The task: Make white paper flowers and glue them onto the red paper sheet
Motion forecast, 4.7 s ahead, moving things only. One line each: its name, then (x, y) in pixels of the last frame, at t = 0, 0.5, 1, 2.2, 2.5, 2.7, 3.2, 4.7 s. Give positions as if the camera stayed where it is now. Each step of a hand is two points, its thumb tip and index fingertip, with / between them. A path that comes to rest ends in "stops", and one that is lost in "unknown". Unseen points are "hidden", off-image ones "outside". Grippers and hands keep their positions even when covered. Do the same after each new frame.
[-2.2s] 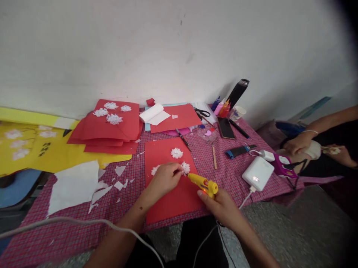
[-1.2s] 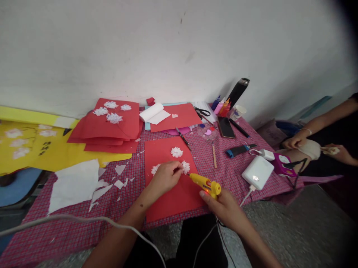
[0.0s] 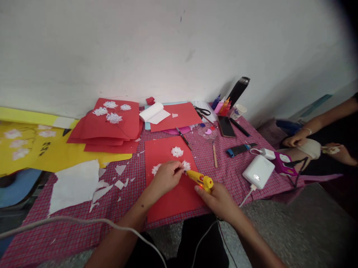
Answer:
yellow hot glue gun: (201, 180) (202, 180) (202, 179) (206, 177) (206, 177) (206, 178) (206, 178) (209, 180)
left hand: (182, 170)/(184, 172) (182, 170)/(184, 171) (182, 170)/(184, 171) (182, 174)/(185, 173) (186, 177)/(184, 174) (185, 174)/(184, 174) stops
right hand: (197, 187)/(196, 189) (198, 186)/(195, 187) (198, 186)/(194, 182) (201, 183)/(205, 194) (201, 184)/(201, 191) (201, 184)/(201, 191) (201, 183)/(200, 189) (204, 186)/(204, 194)

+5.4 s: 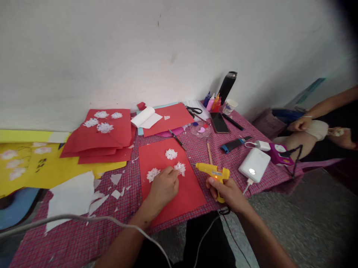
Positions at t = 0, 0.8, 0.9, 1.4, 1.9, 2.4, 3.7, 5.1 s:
yellow hot glue gun: (215, 174) (218, 174) (218, 174) (220, 174) (208, 174) (212, 172) (215, 174) (224, 176)
small white paper petal piece: (179, 171) (175, 164) (178, 164) (177, 164) (178, 164) hidden hidden hidden
left hand: (175, 177)/(180, 176) (168, 171)/(175, 163) (170, 172)/(177, 161) (171, 172)/(176, 161) (170, 175)/(178, 164) (172, 177)/(180, 157) (135, 175)/(140, 174) (136, 200)/(134, 204)
right hand: (209, 178)/(209, 187) (211, 179)/(209, 187) (211, 179)/(209, 186) (213, 179)/(210, 185) (202, 179)/(200, 179) (206, 177)/(205, 185) (208, 177)/(208, 185) (217, 181)/(211, 183)

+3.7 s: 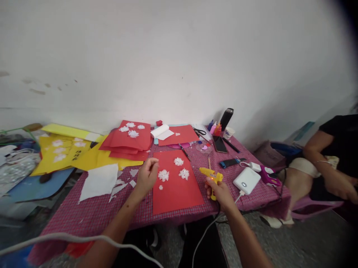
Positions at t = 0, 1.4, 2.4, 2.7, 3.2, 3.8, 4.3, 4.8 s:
yellow hot glue gun: (213, 177) (219, 179) (213, 180) (214, 181) (215, 179) (201, 154) (197, 147) hidden
left hand: (157, 164)/(159, 165) (150, 188)/(148, 191) (156, 187)/(157, 189) (159, 190)/(158, 194) (142, 200)/(143, 188) (142, 200)/(143, 192) stops
right hand: (207, 178)/(207, 187) (214, 182)/(209, 185) (208, 184)/(206, 187) (208, 185)/(206, 187) (210, 182)/(207, 185) (201, 157)/(201, 159) (190, 154)/(191, 153) unknown

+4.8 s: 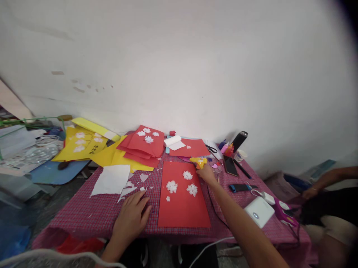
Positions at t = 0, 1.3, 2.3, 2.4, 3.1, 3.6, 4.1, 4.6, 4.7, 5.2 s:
torn white tissue sheet: (111, 180) (111, 180) (111, 180) (111, 180) (114, 179) (116, 176) (152, 174) (162, 170) (172, 168) (170, 172)
left hand: (149, 207)/(150, 200) (149, 207)/(150, 200) (146, 206)/(150, 203) (143, 204)/(148, 202) (103, 183)/(100, 180) (112, 173)/(107, 176) (147, 168)/(142, 169) (159, 164)/(159, 163) (169, 159)/(168, 161) (167, 159)/(165, 163)

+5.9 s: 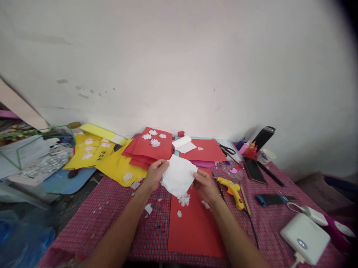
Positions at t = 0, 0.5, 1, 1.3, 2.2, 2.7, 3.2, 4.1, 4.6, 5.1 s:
torn white tissue sheet: (179, 176) (180, 175) (180, 174) (179, 173) (184, 173) (184, 176) (184, 177) (185, 173) stops
left hand: (169, 163)/(169, 167) (169, 163)/(169, 165) (174, 169)/(175, 167) (173, 168)/(174, 165) (174, 172)/(175, 168) (171, 171)/(171, 172) (170, 171)/(172, 169) (176, 173)/(175, 164) (176, 171)/(175, 170) (174, 168)/(174, 170)
right hand: (194, 173)/(190, 174) (194, 172)/(195, 176) (195, 171)/(195, 172) (190, 175)/(187, 170) (195, 173)/(193, 168) (196, 174)/(196, 174) (200, 169)/(196, 173) (195, 171)/(199, 165) (194, 173)/(195, 164) (194, 172)/(193, 169)

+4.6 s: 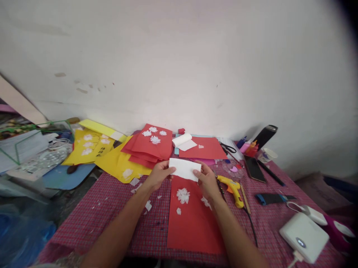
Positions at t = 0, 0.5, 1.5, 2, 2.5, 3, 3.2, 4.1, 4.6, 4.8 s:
torn white tissue sheet: (185, 169) (185, 168) (182, 181) (183, 183) (186, 184) (184, 185) (185, 183) (184, 179) (183, 177) (181, 174)
left hand: (176, 169)/(176, 167) (175, 165)/(174, 168) (182, 179)/(185, 177) (183, 180)/(186, 178) (185, 180)/(187, 176) (178, 167)/(178, 169) (183, 175)/(186, 173) (181, 171)/(183, 173) (179, 170)/(181, 172) (177, 167)/(178, 167)
right hand: (194, 171)/(196, 162) (194, 170)/(194, 167) (199, 166)/(198, 168) (198, 167)/(195, 169) (189, 173)/(186, 175) (188, 173)/(187, 176) (189, 173)/(188, 175) (188, 173)/(190, 178) (184, 179)/(184, 180) (185, 177)/(188, 182)

